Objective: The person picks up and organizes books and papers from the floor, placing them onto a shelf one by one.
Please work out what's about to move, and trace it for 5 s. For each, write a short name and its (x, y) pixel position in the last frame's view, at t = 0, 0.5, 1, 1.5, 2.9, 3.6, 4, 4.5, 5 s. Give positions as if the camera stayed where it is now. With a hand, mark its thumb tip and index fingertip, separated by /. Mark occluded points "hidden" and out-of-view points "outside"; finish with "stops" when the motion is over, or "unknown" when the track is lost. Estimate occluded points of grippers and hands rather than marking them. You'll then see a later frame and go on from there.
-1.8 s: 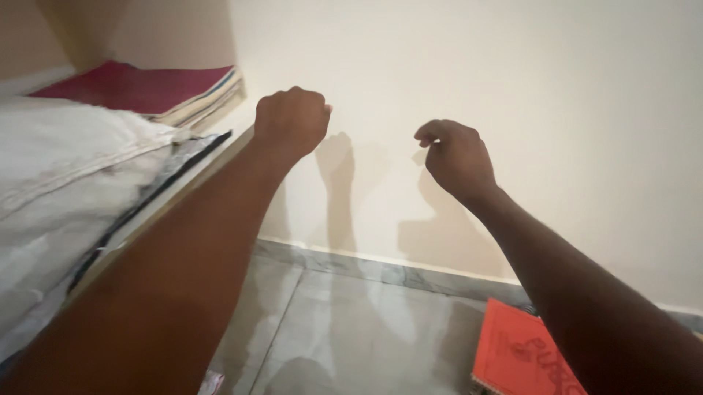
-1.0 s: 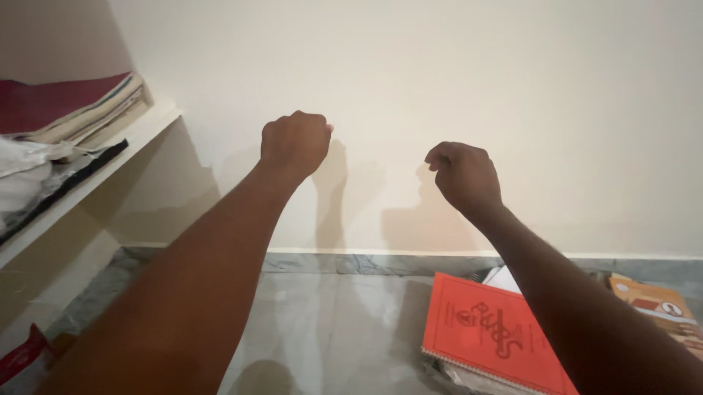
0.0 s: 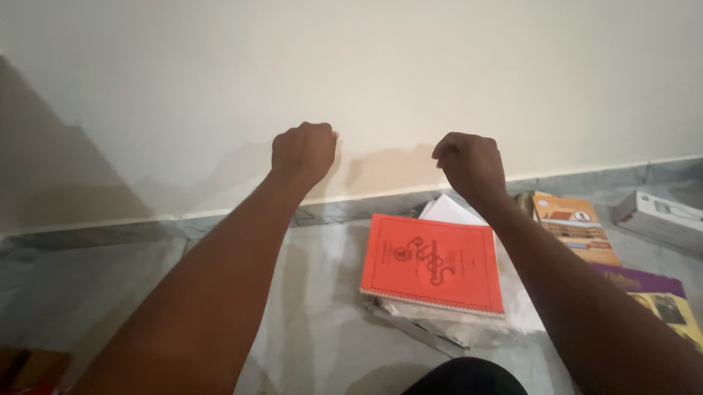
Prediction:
red spiral-bound notebook: (431, 262) (431, 262) (418, 263) (421, 263) (396, 210) (337, 180) (276, 158) (179, 143) (83, 135)
left hand: (335, 136)/(324, 147) (366, 187)/(359, 198) (365, 246)/(359, 245) (367, 259)/(354, 256) (300, 196)/(328, 201) (241, 170)/(243, 142) (161, 158)/(166, 109) (53, 131)/(48, 80) outside
right hand: (447, 153)/(438, 155) (454, 207)/(447, 202) (459, 264)/(466, 249) (455, 269)/(486, 259) (473, 215)/(466, 195) (423, 189)/(421, 164) (376, 158)/(376, 134) (300, 133)/(296, 106) (224, 125)/(224, 102)

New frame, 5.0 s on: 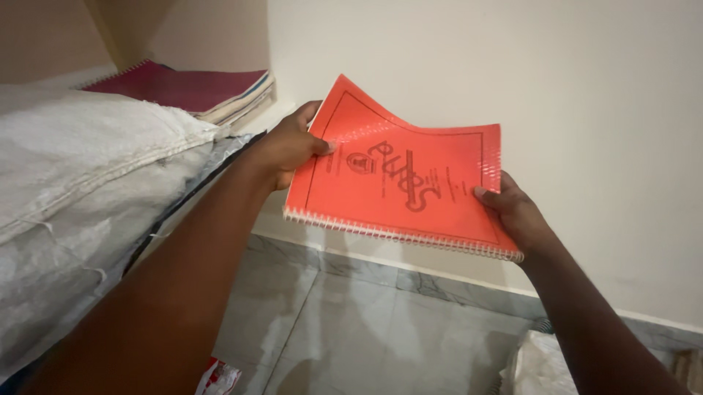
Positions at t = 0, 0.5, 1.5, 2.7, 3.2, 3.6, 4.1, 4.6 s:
red spiral-bound notebook: (403, 176) (375, 146) (222, 61) (182, 88) (176, 97) (143, 84) (166, 83) (166, 83)
left hand: (331, 145)/(335, 111) (300, 115)/(304, 93) (171, 42)/outside (142, 98)/(110, 79) (144, 93)/(111, 89) (188, 74)/(159, 75) (221, 105)/(205, 100) (279, 113)/(279, 112)
right hand: (478, 187)/(469, 170) (442, 162)/(443, 134) (286, 80)/(292, 44) (217, 89)/(248, 80) (217, 107)/(228, 106) (218, 111)/(215, 93) (278, 150)/(248, 111) (359, 148)/(327, 112)

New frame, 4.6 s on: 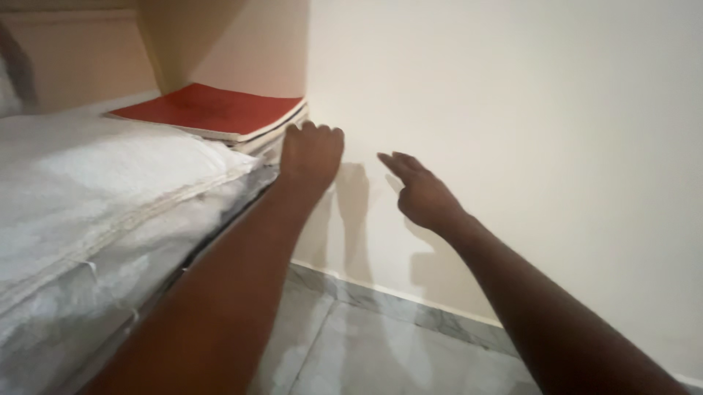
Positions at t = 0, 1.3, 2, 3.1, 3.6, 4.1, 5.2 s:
papers wrapped in white plastic bag: hidden outside outside outside outside (641, 393) (598, 288)
left hand: (327, 150)/(326, 148) (580, 328)/(565, 337) (572, 388)/(553, 379) outside/(569, 377) (580, 371)/(570, 351) (551, 340)/(545, 326) (457, 282)/(488, 259)
right hand: (414, 191)/(381, 152) (702, 373)/(693, 350) outside outside outside outside (653, 334)/(633, 314)

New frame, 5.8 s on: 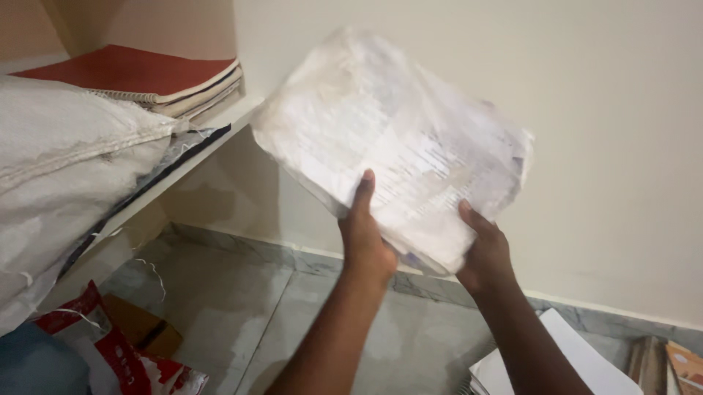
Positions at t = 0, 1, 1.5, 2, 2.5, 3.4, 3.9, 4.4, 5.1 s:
papers wrapped in white plastic bag: (390, 151) (359, 146) (299, 130) (184, 82) (138, 74) (153, 96) (171, 97) (180, 78) (95, 92)
left hand: (372, 174)/(365, 169) (321, 167)/(344, 157) (257, 122)/(275, 117) (118, 53)/(129, 69) (47, 23)/(4, 31) (121, 111)/(69, 87) (198, 121)/(181, 103) (180, 114)/(162, 101) (185, 103)/(161, 85)
right hand: (463, 204)/(450, 192) (462, 185)/(446, 179) (378, 146)/(387, 123) (272, 110)/(273, 98) (213, 89)/(214, 71) (221, 108)/(238, 91) (221, 88)/(236, 79) (233, 43)/(226, 52) (206, 44)/(205, 38)

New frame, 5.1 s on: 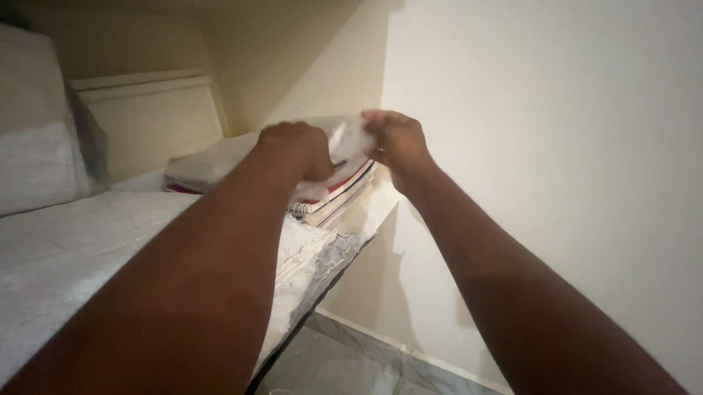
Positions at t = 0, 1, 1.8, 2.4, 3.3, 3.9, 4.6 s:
papers wrapped in white plastic bag: (258, 159) (312, 170) (279, 150) (265, 156) (256, 155) (270, 149) (278, 155)
left hand: (336, 175)/(313, 156) (362, 135)/(342, 139) (346, 178)/(321, 156) (316, 155)/(318, 147) (305, 126)/(307, 126) (329, 174)/(334, 173) (369, 192)/(339, 181)
right hand: (367, 121)/(363, 116) (400, 157)/(408, 139) (388, 110)/(377, 98) (370, 147)/(386, 128) (354, 165)/(353, 163) (360, 142)/(357, 153) (377, 160)/(387, 150)

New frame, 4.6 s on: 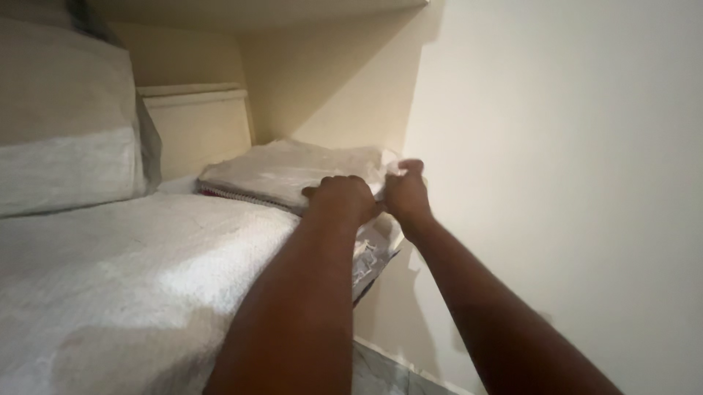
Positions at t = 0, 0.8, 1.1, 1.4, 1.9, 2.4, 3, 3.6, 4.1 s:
left hand: (384, 206)/(356, 196) (362, 211)/(338, 177) (355, 231)/(343, 189) (392, 228)/(388, 216) (519, 297)/(507, 301) outside outside outside outside
right hand: (390, 179)/(399, 170) (383, 217)/(370, 178) (410, 237)/(374, 198) (476, 260)/(435, 217) (620, 337)/(599, 288) outside outside outside outside

